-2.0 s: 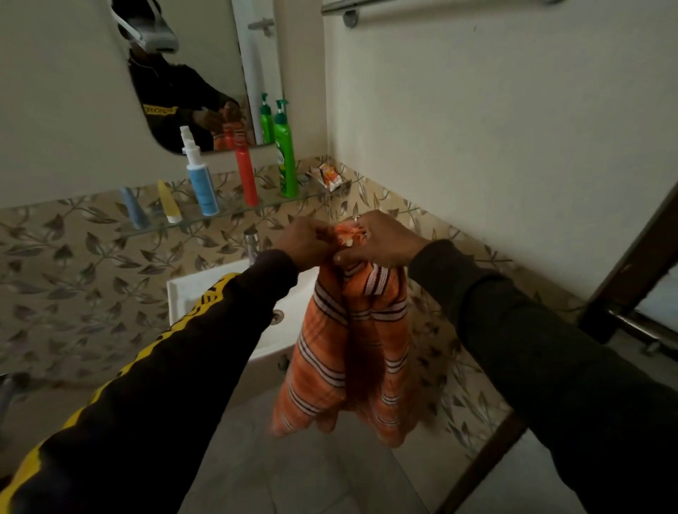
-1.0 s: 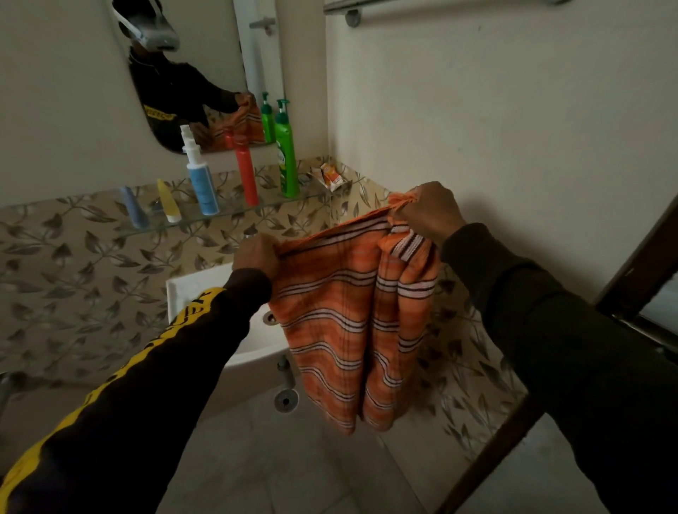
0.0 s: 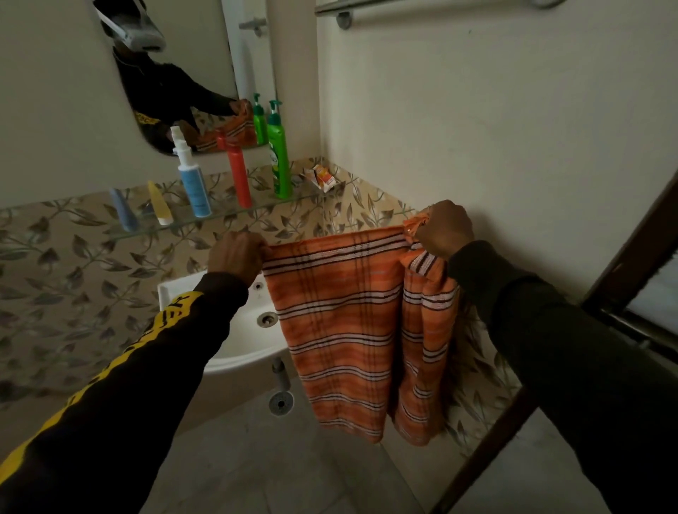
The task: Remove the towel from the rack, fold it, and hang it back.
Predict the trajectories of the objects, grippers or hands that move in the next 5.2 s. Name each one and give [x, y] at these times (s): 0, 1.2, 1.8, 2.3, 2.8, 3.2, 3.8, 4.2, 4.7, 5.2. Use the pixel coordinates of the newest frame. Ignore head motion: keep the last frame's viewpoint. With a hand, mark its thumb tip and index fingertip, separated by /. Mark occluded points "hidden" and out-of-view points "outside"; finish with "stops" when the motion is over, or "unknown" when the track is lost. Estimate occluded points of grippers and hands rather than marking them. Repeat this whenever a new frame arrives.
orange plaid towel: [362, 323] [342, 377] [367, 339] [350, 336] [352, 368] [354, 370] [328, 346] [340, 357] [341, 361] [341, 344]
left hand: [265, 246]/[262, 255] [308, 224]/[307, 225] [336, 255]/[341, 231] [349, 235]/[353, 234] [344, 244]/[349, 242] [343, 245]/[351, 241] [343, 244]/[348, 237] [339, 241]/[335, 231] [337, 229]/[343, 227] [350, 228]/[354, 224]
right hand: [417, 234]/[422, 236] [417, 212]/[415, 222] [387, 223]/[385, 214] [382, 222]/[377, 219] [363, 230]/[352, 230] [362, 257]/[359, 247] [357, 236]/[355, 234] [350, 227]/[349, 236] [368, 222]/[361, 226] [361, 230]/[354, 232]

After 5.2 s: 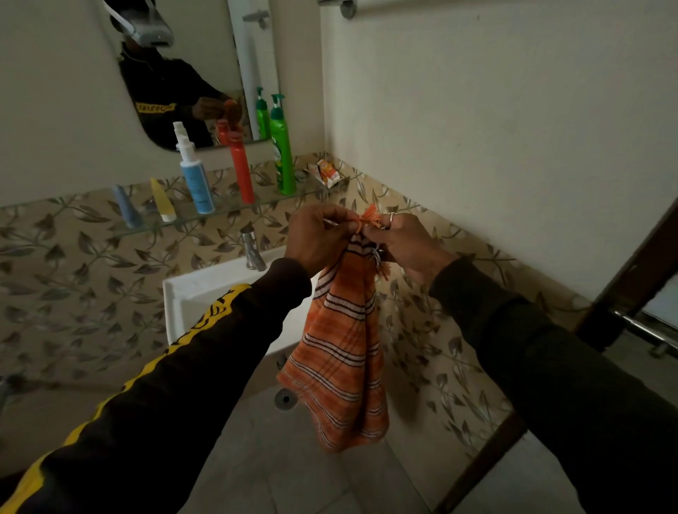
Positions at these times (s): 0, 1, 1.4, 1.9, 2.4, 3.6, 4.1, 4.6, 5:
orange plaid towel: [342, 344] [349, 355] [362, 315] [367, 324] [337, 318] [337, 301] [362, 285] [381, 298] [390, 305]
left hand: [352, 225]/[355, 222] [356, 243]/[344, 238] [362, 257]/[352, 247] [362, 301]/[357, 303] [308, 276]/[292, 273] [256, 189]/[249, 191] [265, 192]/[257, 192] [272, 181]/[277, 184] [293, 191]/[290, 194]
right hand: [363, 228]/[356, 230] [361, 225]/[353, 227] [367, 208]/[358, 209] [388, 203]/[376, 200] [410, 223]/[405, 221] [449, 200]/[440, 205] [480, 184]/[473, 186] [511, 186]/[502, 187] [518, 199]/[510, 198]

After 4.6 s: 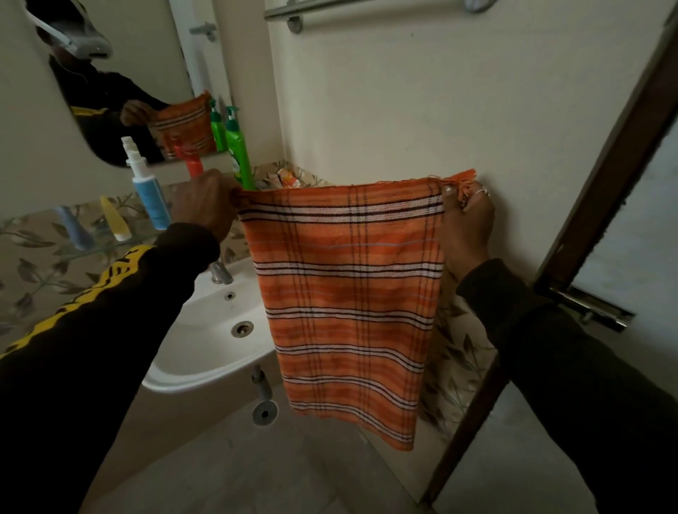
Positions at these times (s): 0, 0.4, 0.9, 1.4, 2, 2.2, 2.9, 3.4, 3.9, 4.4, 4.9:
orange plaid towel: [347, 297] [357, 303] [361, 298] [333, 328] [334, 337] [343, 324] [380, 355] [367, 328] [376, 337] [350, 335] [348, 299]
left hand: [230, 191]/[237, 194] [253, 201]/[250, 203] [268, 208]/[260, 216] [296, 209]/[301, 204] [317, 217]/[316, 209] [342, 225]/[346, 214] [347, 224]/[339, 205] [373, 216]/[357, 231] [361, 237]/[359, 239] [324, 241]/[322, 231] [269, 227]/[277, 220]
right hand: [454, 184]/[446, 186] [461, 195]/[454, 195] [454, 202]/[446, 204] [359, 238]/[356, 225] [360, 246]/[354, 238] [351, 255]/[344, 242] [374, 253]/[370, 251] [368, 235]/[361, 232] [363, 250]/[356, 242] [388, 241]/[371, 211] [414, 223]/[425, 199]

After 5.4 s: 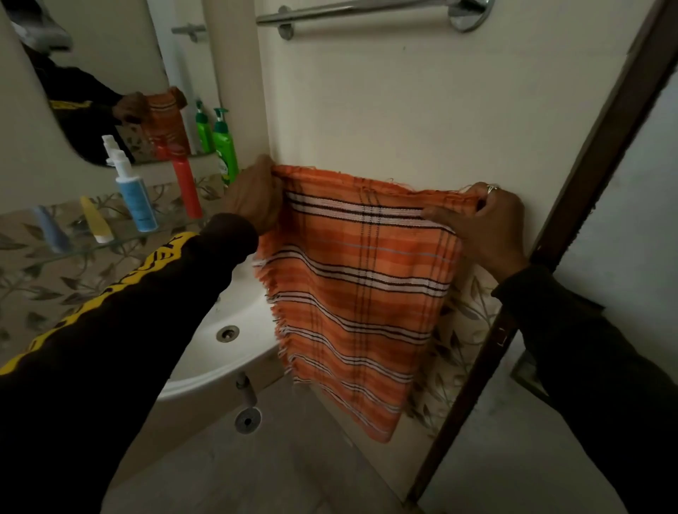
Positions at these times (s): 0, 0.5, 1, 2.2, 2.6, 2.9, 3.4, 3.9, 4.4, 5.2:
orange plaid towel: [360, 286] [360, 320] [344, 286] [324, 233] [333, 176] [328, 136] [308, 108] [338, 98] [341, 127] [321, 119]
left hand: [274, 174]/[269, 176] [278, 218]/[273, 204] [267, 172]/[258, 173] [269, 115]/[271, 107] [269, 75]/[279, 60] [272, 18]/[274, 4] outside outside outside outside
right hand: [424, 205]/[453, 210] [430, 227]/[462, 222] [440, 185]/[439, 180] [448, 97]/[434, 105] [426, 57]/[426, 55] [380, 50]/outside outside outside outside outside

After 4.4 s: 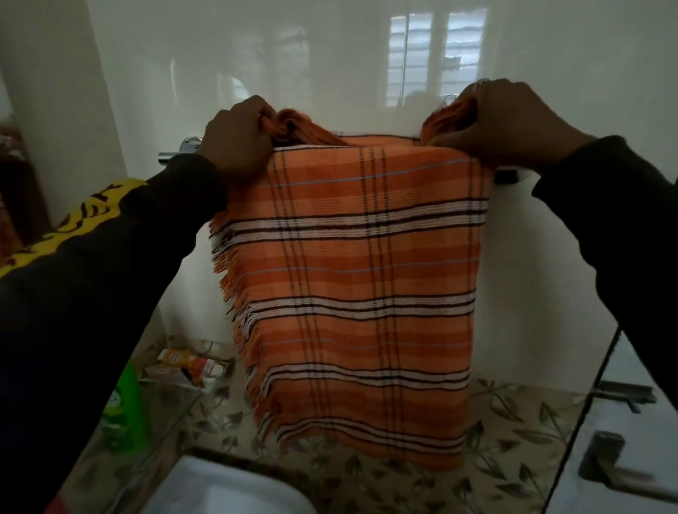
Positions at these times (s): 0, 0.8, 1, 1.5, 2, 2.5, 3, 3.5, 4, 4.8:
orange plaid towel: [354, 286] [346, 289] [342, 290] [337, 291] [339, 286] [340, 279] [332, 285] [337, 266] [334, 265] [337, 254]
left hand: [274, 135]/[274, 120] [274, 105]/[263, 117] [297, 182]/[265, 147] [315, 138]/[265, 177] [274, 142]/[272, 131] [327, 175]/[282, 162] [316, 134]/[280, 148] [322, 202]/[284, 144] [333, 152]/[281, 167] [330, 174]/[293, 154]
right hand: [420, 148]/[445, 122] [436, 102]/[476, 104] [387, 186]/[420, 138] [374, 155]/[429, 159] [384, 139]/[432, 109] [368, 181]/[420, 144] [375, 128]/[427, 129] [366, 208]/[407, 144] [368, 143]/[415, 157] [362, 186]/[409, 124]

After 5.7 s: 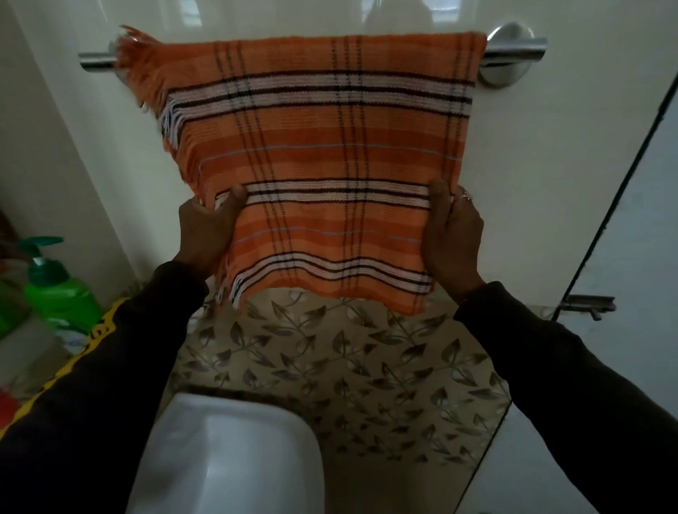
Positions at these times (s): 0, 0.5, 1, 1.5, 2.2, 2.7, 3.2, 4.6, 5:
orange plaid towel: [323, 164] [320, 164] [324, 166] [319, 160] [326, 175] [376, 172] [368, 179] [382, 177] [352, 179]
left hand: [246, 188]/[232, 185] [256, 213]/[234, 193] [254, 237]/[235, 212] [251, 254]/[236, 240] [301, 234]/[243, 206] [442, 278]/[427, 286] [425, 300]/[413, 301] [444, 314]/[451, 308] [353, 275]/[372, 282]
right hand: [439, 182]/[423, 199] [384, 232]/[420, 218] [414, 246]/[413, 248] [403, 254]/[418, 281] [484, 210]/[452, 221] [431, 241]/[421, 243] [425, 283]/[419, 284] [452, 285]/[426, 264] [427, 291]/[414, 279]

